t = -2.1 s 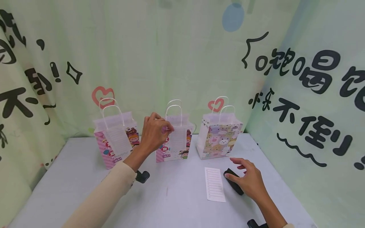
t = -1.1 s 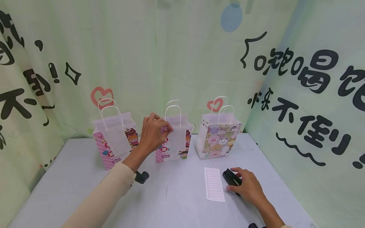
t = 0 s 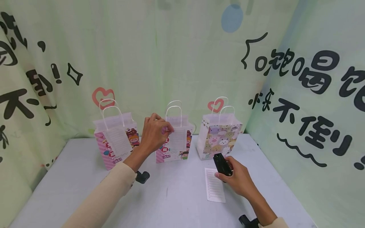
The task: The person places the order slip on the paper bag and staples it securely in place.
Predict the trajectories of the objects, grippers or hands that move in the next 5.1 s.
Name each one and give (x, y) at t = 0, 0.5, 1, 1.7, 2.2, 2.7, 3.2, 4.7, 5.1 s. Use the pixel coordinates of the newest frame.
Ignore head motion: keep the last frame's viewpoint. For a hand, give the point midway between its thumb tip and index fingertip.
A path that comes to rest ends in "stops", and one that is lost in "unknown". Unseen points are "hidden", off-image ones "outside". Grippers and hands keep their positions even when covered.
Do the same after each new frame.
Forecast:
black stapler: (223, 166) (214, 156) (205, 145) (198, 137) (196, 134) (195, 124) (191, 122) (191, 123) (203, 122)
right hand: (222, 165) (214, 156) (206, 147) (199, 138) (195, 135) (193, 125) (190, 123) (191, 123) (202, 121)

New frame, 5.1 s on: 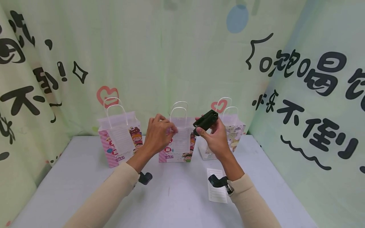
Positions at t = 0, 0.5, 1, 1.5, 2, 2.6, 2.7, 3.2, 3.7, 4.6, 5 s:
black stapler: (206, 122) (213, 130) (221, 142) (232, 152) (238, 162) (242, 176) (242, 178) (241, 183) (244, 185) stops
left hand: (182, 130) (180, 131) (178, 131) (174, 130) (184, 130) (199, 131) (200, 131) (206, 134) (213, 135) (221, 134) (223, 133)
right hand: (205, 121) (212, 129) (221, 142) (230, 149) (237, 158) (241, 174) (241, 175) (241, 179) (235, 174) (222, 177) (220, 177)

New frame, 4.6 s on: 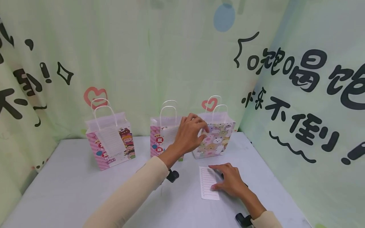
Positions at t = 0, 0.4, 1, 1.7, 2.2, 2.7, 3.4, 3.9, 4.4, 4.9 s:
white order slip: (209, 183) (209, 183) (210, 178) (215, 161) (218, 145) (216, 141) (216, 138) stops
left hand: (212, 132) (214, 131) (213, 129) (212, 126) (214, 128) (217, 128) stops
right hand: (214, 175) (213, 175) (216, 169) (222, 154) (226, 140) (224, 134) (229, 139) (231, 155) (234, 171) (231, 176)

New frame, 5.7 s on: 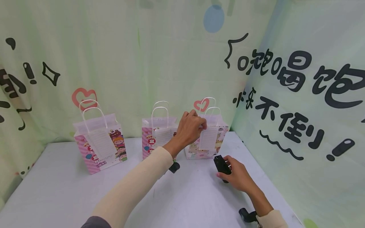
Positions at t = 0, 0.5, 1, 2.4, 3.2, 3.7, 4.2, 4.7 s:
black stapler: (223, 168) (224, 143) (223, 125) (215, 121) (233, 124) (230, 143) (230, 157) (229, 168)
right hand: (223, 166) (223, 142) (223, 125) (215, 120) (232, 122) (230, 141) (230, 154) (229, 166)

